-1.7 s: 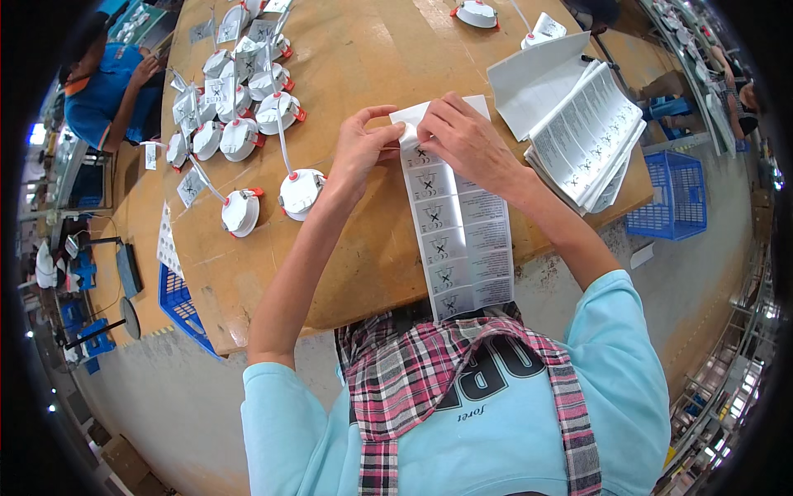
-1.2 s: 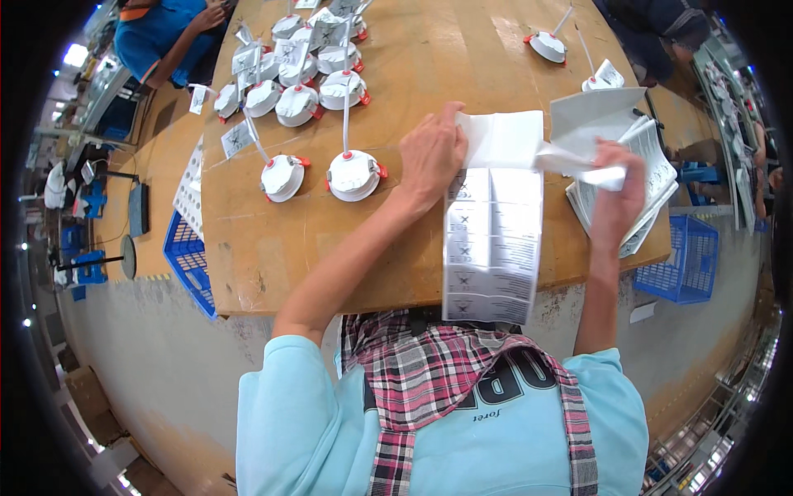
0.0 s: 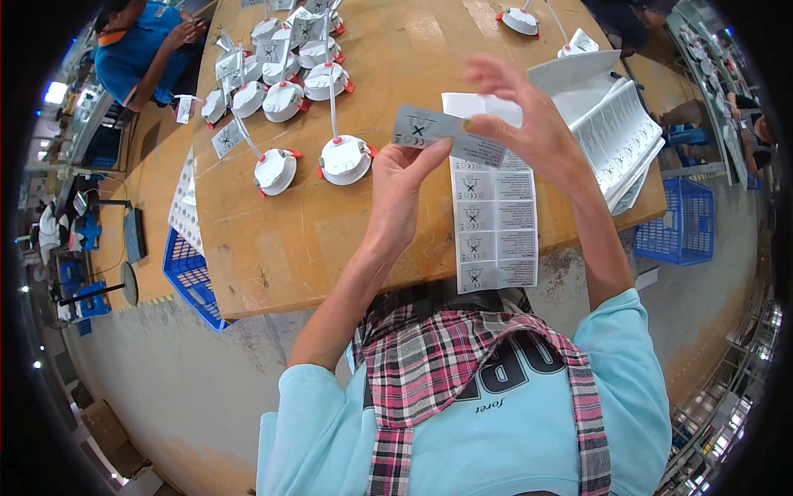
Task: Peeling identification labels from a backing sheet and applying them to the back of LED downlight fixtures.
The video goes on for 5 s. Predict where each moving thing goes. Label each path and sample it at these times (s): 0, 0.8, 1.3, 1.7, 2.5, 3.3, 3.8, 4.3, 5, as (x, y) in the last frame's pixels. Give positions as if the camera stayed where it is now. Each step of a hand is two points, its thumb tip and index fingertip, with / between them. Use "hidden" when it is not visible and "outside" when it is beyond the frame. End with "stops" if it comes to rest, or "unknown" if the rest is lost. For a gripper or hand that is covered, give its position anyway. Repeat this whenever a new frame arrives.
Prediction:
grey identification label: (449, 136) (404, 137) (366, 147) (369, 127) (370, 127) (367, 126) (381, 117) (384, 116) (386, 126)
white downlight with red clips: (346, 160) (346, 160) (346, 160) (346, 160) (346, 160) (346, 160) (373, 179) (376, 179) (369, 187)
left hand: (446, 145)/(448, 134) (327, 171)/(317, 144) (344, 139)/(350, 141) (350, 120)/(354, 125) (350, 120)/(356, 122) (351, 118)/(357, 120) (374, 162)/(344, 135) (393, 189)/(374, 156) (347, 137)/(355, 123)
right hand: (464, 115)/(469, 83) (421, 123)/(425, 124) (380, 135)/(384, 130) (381, 115)/(386, 110) (383, 117)/(387, 105) (386, 95)/(392, 97) (370, 107)/(387, 115) (381, 96)/(400, 105) (389, 110)/(403, 107)

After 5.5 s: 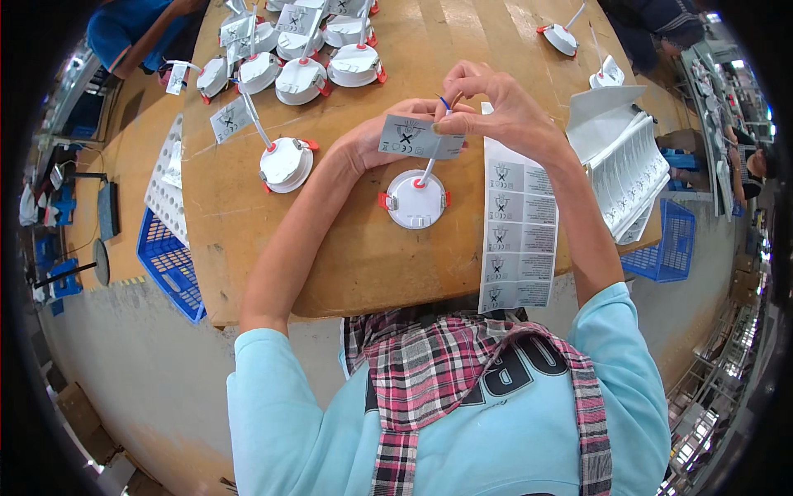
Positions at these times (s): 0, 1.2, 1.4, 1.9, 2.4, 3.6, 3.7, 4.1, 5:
grey identification label: (421, 138) (419, 119) (419, 120) (419, 119) (418, 118) (406, 123) (405, 122) (404, 124) (416, 126)
white downlight with red clips: (415, 200) (410, 196) (412, 198) (413, 199) (413, 198) (416, 200) (416, 200) (418, 200) (435, 196)
left hand: (440, 113)/(459, 115) (400, 103)/(411, 109) (401, 101)/(413, 108) (399, 103)/(412, 107) (393, 104)/(410, 107) (389, 111)/(392, 122) (388, 111)/(391, 122) (383, 113)/(388, 123) (392, 117)/(392, 128)
right hand: (439, 130)/(446, 123) (447, 112)/(448, 108) (445, 113)/(446, 110) (443, 110)/(446, 111) (438, 110)/(443, 111) (426, 120)/(430, 119) (424, 124)/(426, 117) (426, 124)/(427, 109) (437, 119)/(426, 118)

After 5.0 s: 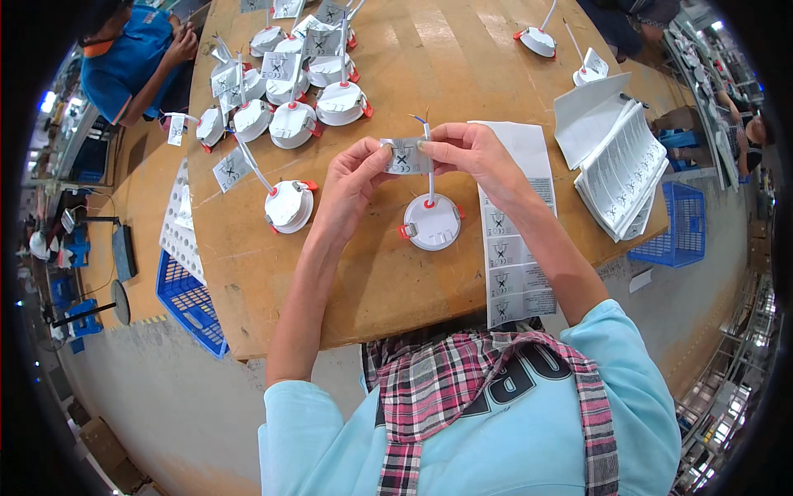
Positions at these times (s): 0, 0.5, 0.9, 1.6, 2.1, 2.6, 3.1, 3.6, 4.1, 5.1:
grey identification label: (406, 156) (405, 154) (406, 152) (409, 131) (380, 131) (294, 121) (304, 107) stops
white downlight with red clips: (431, 222) (433, 220) (433, 223) (423, 211) (398, 212) (326, 164) stops
white downlight with red clips: (537, 42) (537, 42) (537, 42) (537, 42) (537, 42) (537, 42) (537, 42) (521, 39) (430, 172) (413, 174)
left hand: (383, 150)/(385, 160) (384, 149)/(391, 159) (382, 145)/(392, 148) (429, 184)/(429, 173) (400, 182)/(400, 172) (337, 156)/(308, 132) (495, 138)/(496, 118) (534, 54)/(515, 30) (441, 188)/(417, 145) (476, 164)/(462, 153)
right hand: (426, 146)/(416, 145) (421, 138)/(417, 144) (427, 134)/(422, 141) (435, 128)/(430, 136) (413, 126)/(404, 133) (503, 135)/(493, 130) (505, 171)/(502, 166) (487, 189)/(486, 179) (512, 178)/(510, 175) (515, 191)/(516, 179)

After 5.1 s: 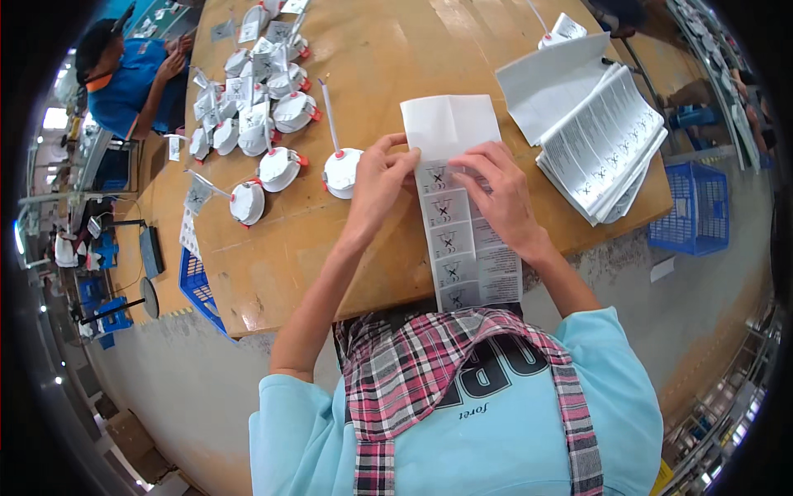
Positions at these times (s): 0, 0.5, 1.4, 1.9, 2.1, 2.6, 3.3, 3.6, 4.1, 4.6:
long label backing sheet: (466, 211) (466, 210) (462, 207) (457, 182) (457, 186) (457, 197) stops
grey identification label: (451, 175) (449, 179) (453, 177) (511, 130) (622, 66) (470, 132) (401, 131) (368, 161) (346, 158) (349, 149)
white downlight with red clips: (344, 172) (344, 172) (344, 172) (344, 172) (344, 172) (344, 172) (350, 174) (359, 205) stops
left hand: (418, 151)/(412, 141) (421, 155)/(416, 140) (417, 160)/(412, 140) (404, 147)/(393, 121) (411, 140)/(400, 115) (452, 174)/(429, 138) (376, 182)/(331, 150) (347, 195)/(301, 164) (340, 143)/(346, 146) (342, 138)/(347, 138)
right hand: (461, 175)/(458, 161) (442, 172)/(445, 161) (442, 172)/(448, 163) (527, 120)/(524, 119) (632, 90)/(621, 84) (463, 100)/(471, 97) (439, 122)/(441, 122) (406, 143)/(410, 141) (380, 146)/(384, 133) (381, 140)/(386, 124)

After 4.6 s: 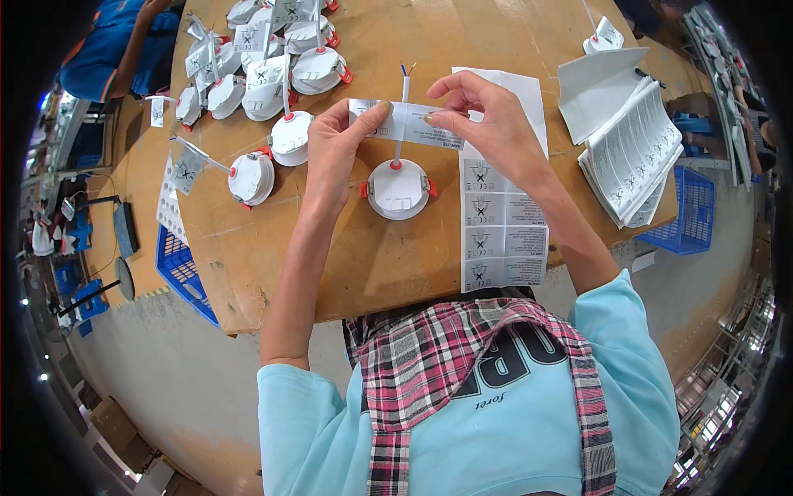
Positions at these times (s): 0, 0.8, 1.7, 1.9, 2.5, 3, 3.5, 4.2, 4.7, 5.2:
grey identification label: (406, 124) (404, 118) (411, 104) (421, 109) (409, 112) (410, 143) (409, 131) (415, 109) stops
white downlight with red clips: (398, 190) (398, 190) (398, 175) (408, 178) (413, 186) (411, 201) (415, 192) (418, 186) stops
left hand: (381, 109)/(382, 109) (377, 104)/(382, 103) (395, 142)/(366, 119) (422, 188)/(384, 147) (412, 183)/(385, 156) (431, 124)/(447, 98) (410, 109)/(419, 105) (391, 97)/(399, 94) stops
right hand: (433, 117)/(436, 100) (434, 112)/(439, 94) (411, 92)/(423, 96) (411, 92)/(424, 96) (415, 103)/(423, 102) (421, 134)/(425, 124) (433, 124)/(439, 113) (441, 102)/(443, 99) stops

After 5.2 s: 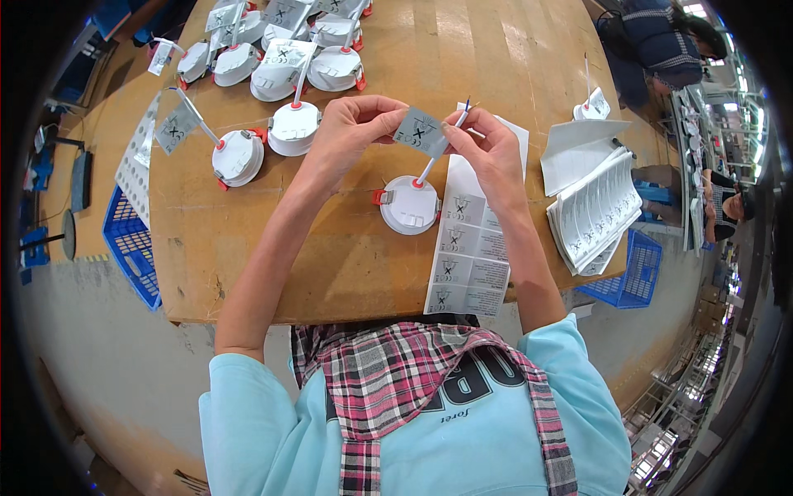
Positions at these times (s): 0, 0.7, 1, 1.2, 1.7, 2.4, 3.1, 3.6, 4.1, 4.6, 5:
grey identification label: (421, 131) (419, 133) (419, 133) (415, 134) (413, 136) (412, 138) (406, 143) (409, 145) (409, 146) (410, 137) (408, 138)
left hand: (403, 111)/(407, 114) (400, 110)/(404, 117) (403, 120)/(399, 128) (397, 116)/(395, 127) (392, 119)/(390, 128) (389, 118)/(394, 127) (388, 122)/(381, 134) (389, 124)/(384, 136) (396, 126)/(390, 136) (374, 105)/(399, 123) (392, 133)/(396, 137)
right hand: (448, 128)/(446, 129) (445, 129)/(445, 132) (443, 130)/(443, 128) (441, 128)/(441, 125) (439, 128)/(439, 127) (430, 135)/(430, 122) (429, 137)/(431, 132) (431, 138)/(432, 134) (430, 132)/(421, 136) (433, 121)/(427, 139) (428, 121)/(424, 138)

